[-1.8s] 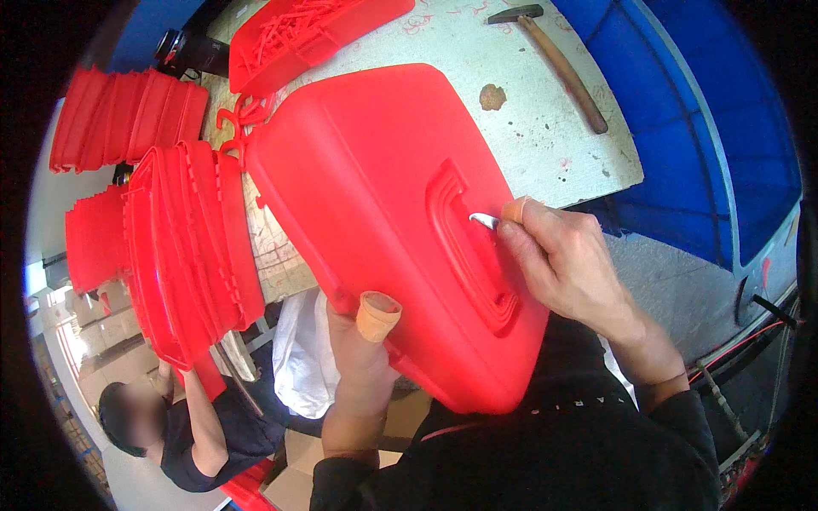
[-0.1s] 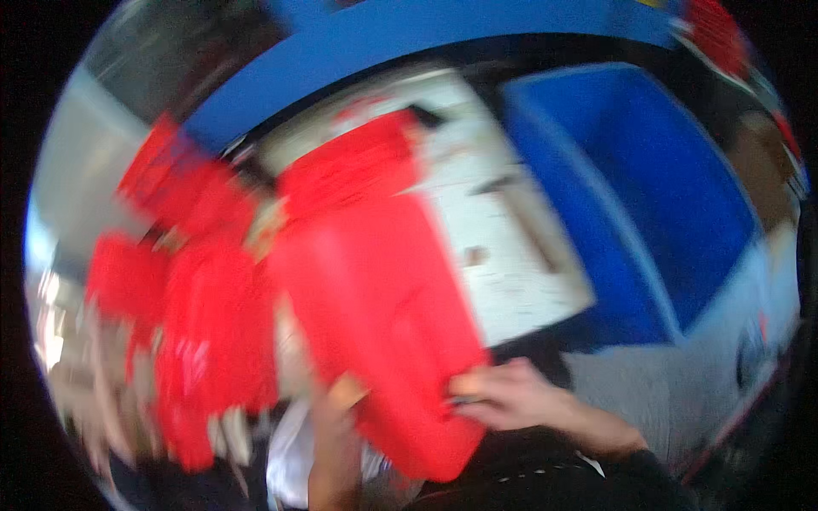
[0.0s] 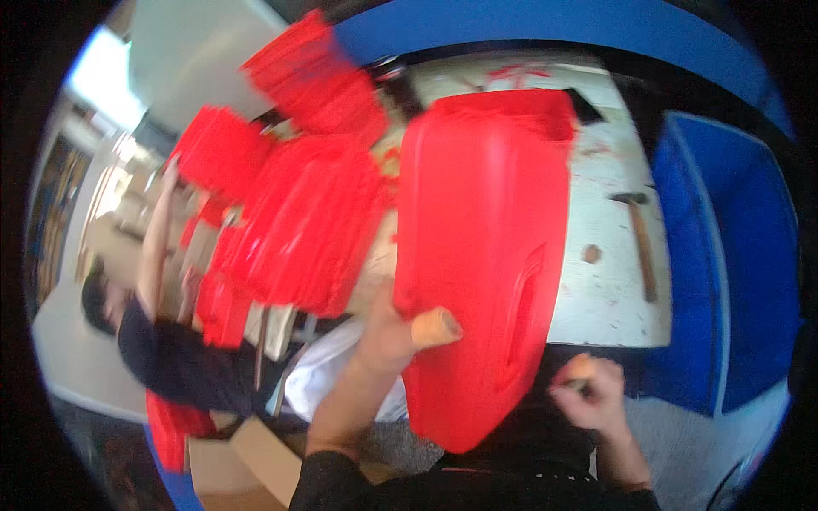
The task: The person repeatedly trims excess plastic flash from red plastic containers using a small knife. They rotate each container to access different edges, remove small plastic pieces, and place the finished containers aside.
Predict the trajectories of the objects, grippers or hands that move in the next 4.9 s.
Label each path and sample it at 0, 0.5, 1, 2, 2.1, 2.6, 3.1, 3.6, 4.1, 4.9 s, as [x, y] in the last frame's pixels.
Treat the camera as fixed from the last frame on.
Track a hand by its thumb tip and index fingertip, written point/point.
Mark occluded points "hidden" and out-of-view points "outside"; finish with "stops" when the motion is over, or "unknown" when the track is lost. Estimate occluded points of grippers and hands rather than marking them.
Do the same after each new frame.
red plastic toolbox lid: [476, 268] [242, 196] [264, 219] [263, 212] stops
small trimming knife: [575, 382] [581, 345] [583, 335] [605, 302] [605, 302] [607, 301] [613, 295] [608, 300] [603, 304] [607, 299]
left hand: [399, 319]/[372, 261] [306, 181]/[286, 179] [318, 196]/[300, 196] [477, 210]/[472, 210] [494, 217]/[490, 218] [503, 221]/[496, 224] [494, 130]/[495, 123] [508, 87]/[506, 88] [507, 88]/[504, 88] [516, 141]/[509, 141]
right hand: [548, 389]/[559, 375] [563, 351]/[570, 350] [571, 343]/[576, 337] [602, 313]/[610, 291] [602, 313]/[610, 292] [606, 312]/[613, 291] [617, 310]/[617, 290] [614, 315]/[617, 302] [610, 321]/[613, 306] [613, 311]/[615, 298]

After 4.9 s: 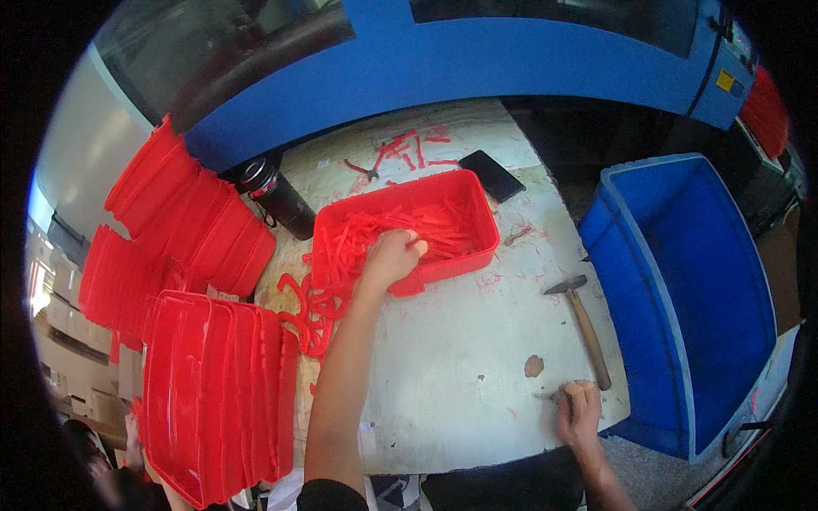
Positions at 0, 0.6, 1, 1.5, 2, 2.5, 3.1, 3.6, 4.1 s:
small trimming knife: [557, 396] [576, 400] stops
red plastic toolbox lid: hidden hidden [709, 316] [640, 342] [681, 312] [649, 253] [456, 432] [474, 418] [463, 427]
left hand: [422, 245]/[413, 243] [521, 397]/[523, 388] [514, 409]/[516, 401] [496, 407]/[499, 398] [513, 405]/[516, 393] [518, 408]/[491, 333] [431, 369]/[434, 349] [450, 363]/[449, 348] [325, 334]/[318, 329]
right hand: [565, 400]/[565, 391] [578, 421]/[579, 416] [697, 411]/[694, 404] [647, 321]/[651, 319] [685, 294]/[681, 282] [778, 211]/[772, 172] [577, 396]/[580, 384] [585, 396]/[589, 376] [589, 401]/[592, 385]

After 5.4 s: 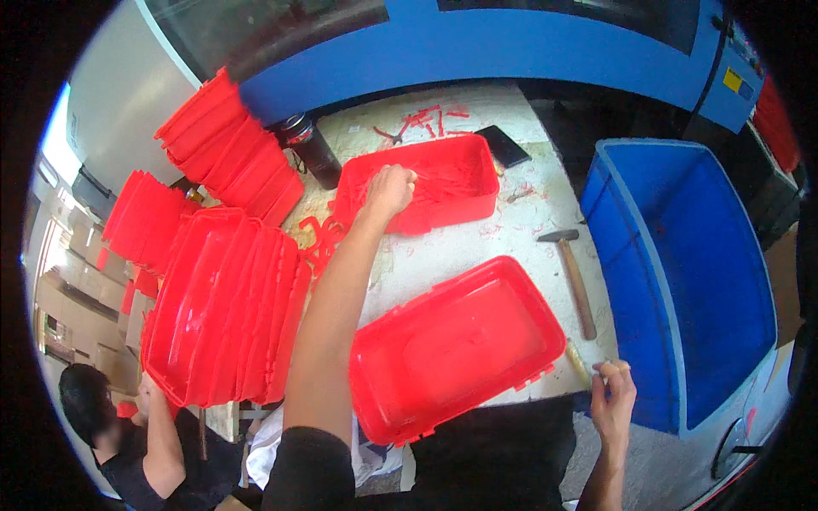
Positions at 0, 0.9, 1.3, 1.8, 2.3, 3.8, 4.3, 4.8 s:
red plastic toolbox lid: [456, 349] [456, 349] [456, 349] [456, 349] [441, 350] [475, 402] stops
small red plastic strip: hidden [425, 133] [511, 315] [523, 363] [599, 366] [465, 308] [468, 309] hidden
left hand: [409, 186]/[409, 185] [407, 143]/[408, 139] [499, 294]/[511, 287] [529, 329]/[545, 322] [503, 276]/[506, 262] [458, 320]/[448, 306] [455, 316]/[445, 307] [454, 309]/[444, 303]
right hand: [600, 380]/[600, 372] [573, 362]/[575, 350] [522, 337]/[522, 320] [543, 369]/[544, 352] [611, 357]/[595, 352] [468, 316]/[480, 317] [469, 314]/[485, 321] [471, 311]/[479, 315]

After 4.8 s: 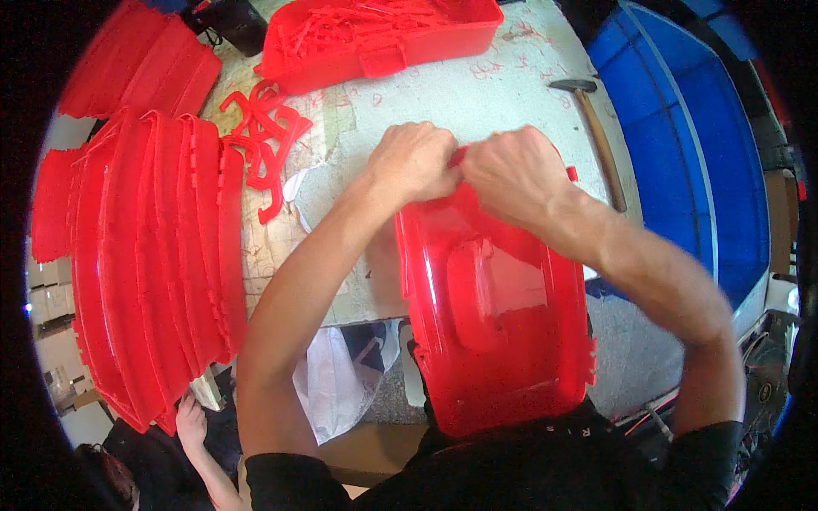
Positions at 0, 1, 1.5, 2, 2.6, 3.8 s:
red plastic toolbox lid: [493, 291] [501, 283] [485, 277] [495, 239] [531, 217] [471, 279]
small red plastic strip: hidden hidden hidden outside [607, 171] [527, 180]
left hand: [451, 170]/[434, 163] [453, 162]/[440, 153] [455, 155]/[442, 155] [412, 142]/[398, 155] [579, 174]/[579, 175] [437, 159]/[433, 132]
right hand: [480, 171]/[489, 177] [488, 160]/[492, 167] [417, 5]/[426, 2] outside [630, 194]/[666, 142] [543, 191]/[539, 185]

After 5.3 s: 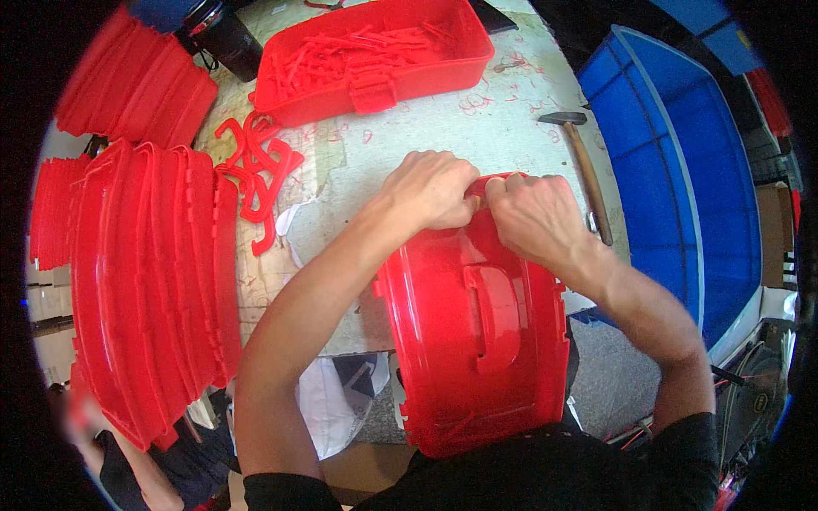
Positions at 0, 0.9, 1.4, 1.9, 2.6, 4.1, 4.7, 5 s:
small trimming knife: [593, 279] [593, 279] [593, 279] [593, 279] [605, 277] [558, 288] [594, 249] [590, 224]
red plastic toolbox lid: [476, 317] [479, 313] [476, 317] [467, 311] [437, 257] stops
left hand: [464, 201]/[458, 191] [461, 192]/[452, 186] [454, 192]/[449, 188] [462, 164]/[473, 160] [320, 223]/[312, 206] [496, 186]/[461, 171] [507, 184]/[463, 176] [509, 183]/[468, 179]
right hand: [500, 202]/[509, 203] [497, 195]/[506, 197] [494, 190]/[501, 194] [500, 175]/[490, 153] [602, 287]/[600, 281] [564, 288]/[551, 302] [595, 250]/[594, 249] [594, 225]/[594, 229]

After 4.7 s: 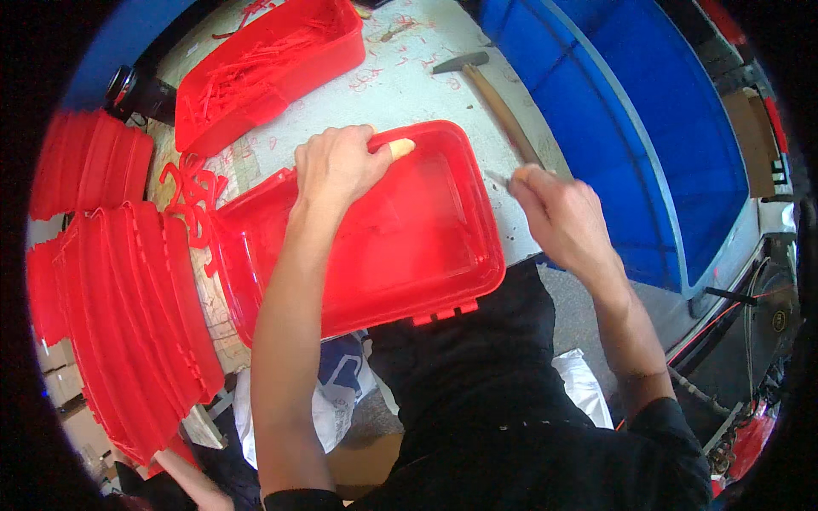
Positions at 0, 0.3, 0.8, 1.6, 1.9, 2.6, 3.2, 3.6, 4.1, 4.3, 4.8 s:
small trimming knife: [514, 187] [497, 162] [519, 224] [522, 256] [565, 217] [508, 215] [588, 254] [553, 248] [523, 201] [491, 179] [488, 178]
red plastic toolbox lid: [362, 236] [362, 240] [369, 243] [364, 235] [366, 234] [366, 237] [335, 227] [374, 210] [363, 226] [371, 230] [375, 232]
left hand: [406, 145]/[365, 152] [408, 145]/[371, 153] [404, 139]/[372, 145] [387, 144]/[362, 144] [398, 150]/[361, 149] [399, 154]/[364, 156] [308, 122]/[289, 129] [281, 303]/[275, 325] [399, 135]/[368, 118] [405, 145]/[375, 133] [405, 146]/[374, 130]
right hand: [517, 188]/[520, 187] [511, 160]/[516, 166] [534, 222]/[543, 229] [502, 262]/[515, 255] [539, 228]/[555, 205] [491, 242]/[488, 218] [581, 258]/[579, 248] [545, 251]/[538, 252] [516, 198]/[505, 222] [492, 182]/[483, 203] [489, 182]/[484, 207]

